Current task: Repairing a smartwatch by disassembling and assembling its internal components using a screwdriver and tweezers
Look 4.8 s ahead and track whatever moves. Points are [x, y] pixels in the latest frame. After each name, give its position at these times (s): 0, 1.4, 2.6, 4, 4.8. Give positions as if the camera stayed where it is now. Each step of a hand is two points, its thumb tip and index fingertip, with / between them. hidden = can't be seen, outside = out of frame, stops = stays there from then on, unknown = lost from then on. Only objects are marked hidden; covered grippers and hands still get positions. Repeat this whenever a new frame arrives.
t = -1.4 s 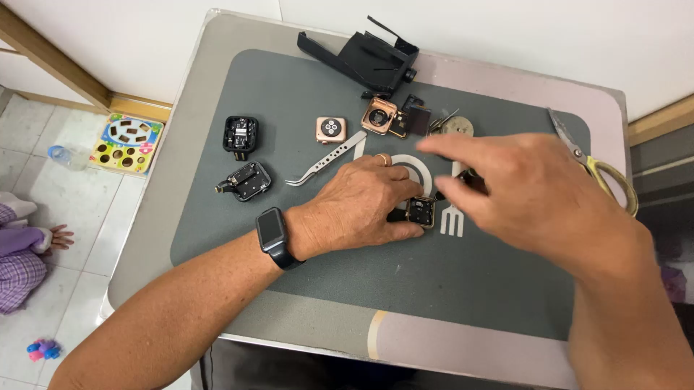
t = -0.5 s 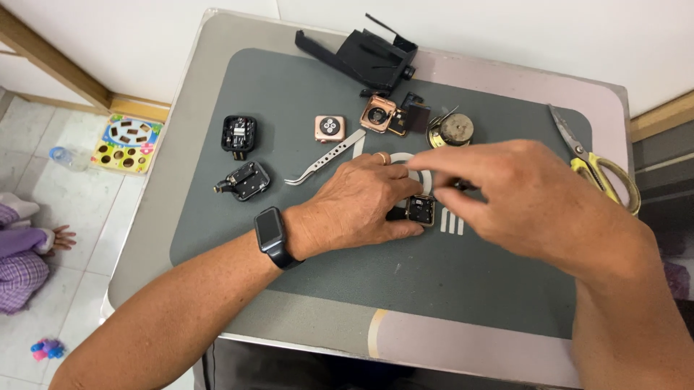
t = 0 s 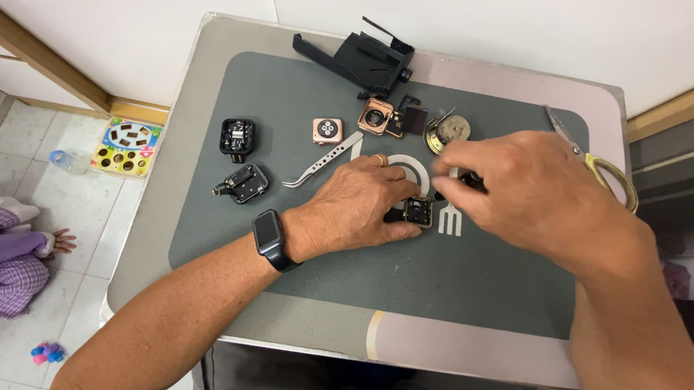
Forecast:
left hand: [417, 234]/[417, 196] [418, 234]/[415, 197] [426, 232]/[425, 191] [421, 234]/[436, 189] [430, 236]/[442, 184]
right hand: [451, 178]/[453, 184] [450, 174]/[462, 187] [457, 191]/[424, 165] [451, 185]/[422, 158] [465, 195]/[422, 156]

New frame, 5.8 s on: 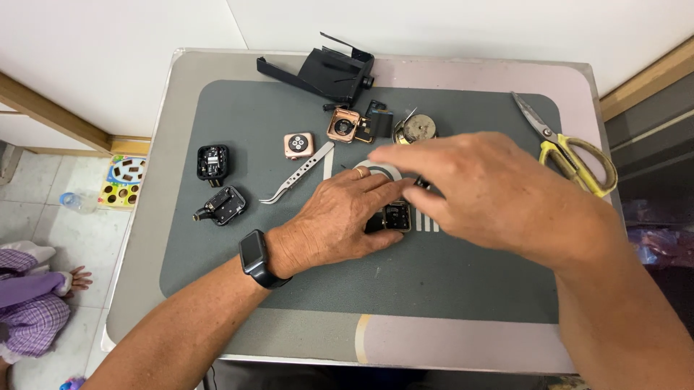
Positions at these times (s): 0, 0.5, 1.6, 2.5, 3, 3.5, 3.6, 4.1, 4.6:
black precision screwdriver: [423, 184] [417, 195] [423, 194] [422, 190] [423, 194] [436, 194] [437, 194] [423, 186] [428, 185]
left hand: [396, 234]/[412, 185] [394, 235]/[400, 198] [397, 236]/[400, 202] [393, 237]/[408, 181] [393, 236]/[409, 187] [407, 241]/[412, 197] [410, 241]/[414, 196] [397, 234]/[408, 174] [399, 234]/[416, 176]
right hand: [411, 185]/[375, 155] [399, 195]/[362, 171] [405, 196]/[394, 195] [412, 195]/[382, 181] [403, 199]/[399, 194] [417, 192]/[421, 203] [416, 193]/[421, 205] [416, 195]/[372, 162] [421, 193]/[376, 159]

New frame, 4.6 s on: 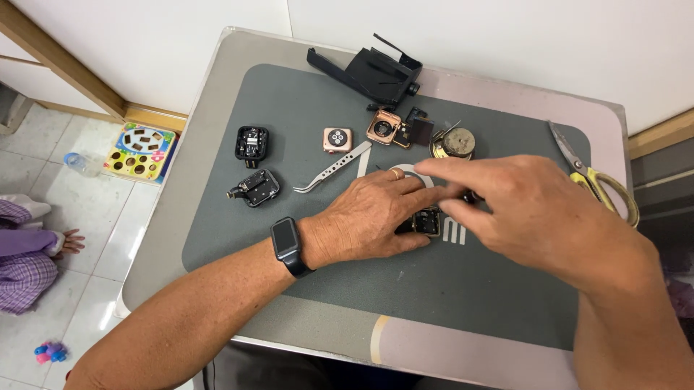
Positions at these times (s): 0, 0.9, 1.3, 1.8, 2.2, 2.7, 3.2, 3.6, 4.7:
black precision screwdriver: [470, 196] [468, 185] [472, 190] [459, 196] [459, 195] [464, 194] [450, 205] [454, 201] [458, 200]
left hand: [426, 240]/[454, 186] [426, 242]/[436, 198] [430, 243]/[439, 202] [422, 242]/[435, 197] [421, 244]/[450, 188] [423, 247]/[428, 208] [421, 246]/[443, 197] [422, 248]/[441, 194] [423, 248]/[426, 211]
right hand: [461, 203]/[421, 164] [444, 185]/[450, 174] [451, 196]/[436, 170] [445, 212]/[410, 167] [439, 213]/[418, 168] [439, 200]/[429, 176] [448, 217]/[406, 180] [440, 211]/[413, 175] [429, 208]/[419, 179]

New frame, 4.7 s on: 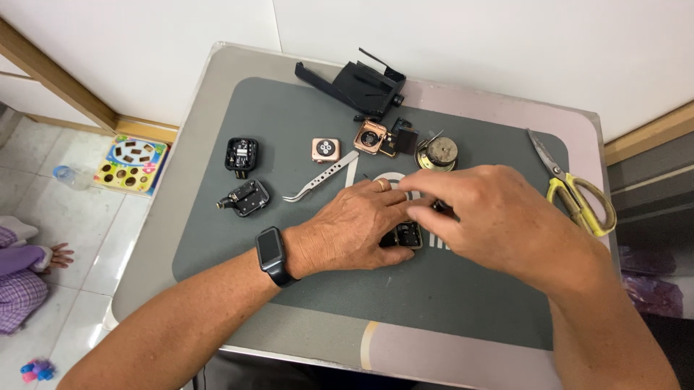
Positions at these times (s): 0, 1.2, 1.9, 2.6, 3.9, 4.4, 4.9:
left hand: [411, 253]/[412, 217] [410, 254]/[428, 196] [409, 253]/[423, 205] [409, 253]/[430, 200] [411, 255]/[417, 213] [411, 254]/[433, 198] [411, 252]/[428, 209]
right hand: [414, 214]/[403, 186] [423, 212]/[413, 179] [423, 213]/[411, 183] [430, 215]/[397, 193] [421, 214]/[408, 181] [428, 211]/[413, 186] [436, 219]/[406, 218]

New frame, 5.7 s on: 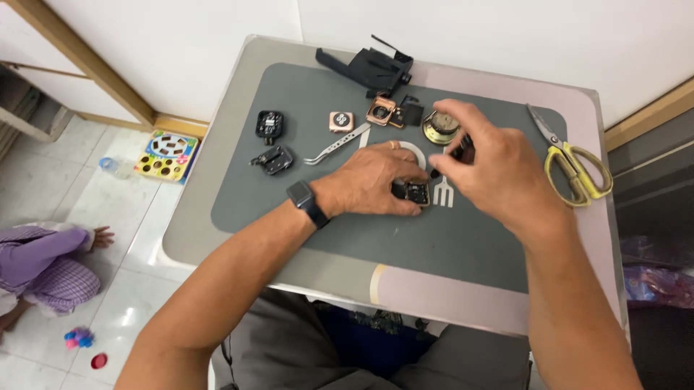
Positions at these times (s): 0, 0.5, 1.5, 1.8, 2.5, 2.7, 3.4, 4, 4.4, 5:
black precision screwdriver: [460, 147] [463, 151] [447, 126] stops
open gold smartwatch body with black internals: [416, 193] [418, 192] [418, 173] stops
left hand: [416, 210]/[425, 183] [421, 213]/[419, 185] [420, 190]/[419, 161] stops
right hand: [437, 162]/[436, 107] [444, 156]/[440, 122] [428, 125]/[426, 122] [436, 130]/[434, 125] [430, 135]/[417, 105] [433, 133]/[426, 113] [430, 123]/[420, 104] [430, 123]/[420, 107] [434, 137]/[408, 90] [426, 123]/[425, 106]

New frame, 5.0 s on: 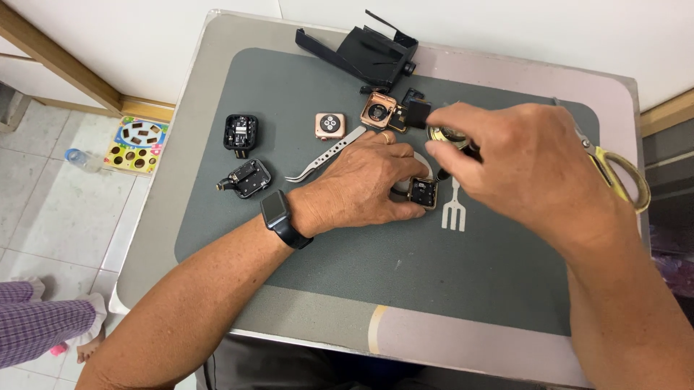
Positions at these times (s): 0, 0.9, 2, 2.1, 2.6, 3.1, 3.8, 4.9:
black precision screwdriver: [470, 152] [462, 162] [465, 166] [476, 160] [472, 164] [483, 159] [509, 122] [541, 108]
right hand: [438, 142]/[437, 120] [460, 175]/[412, 120] [464, 183]/[417, 131] [438, 174]/[436, 125] [469, 177]/[421, 127] [454, 164]/[443, 129] [498, 132]/[480, 98] [522, 102]/[507, 97]

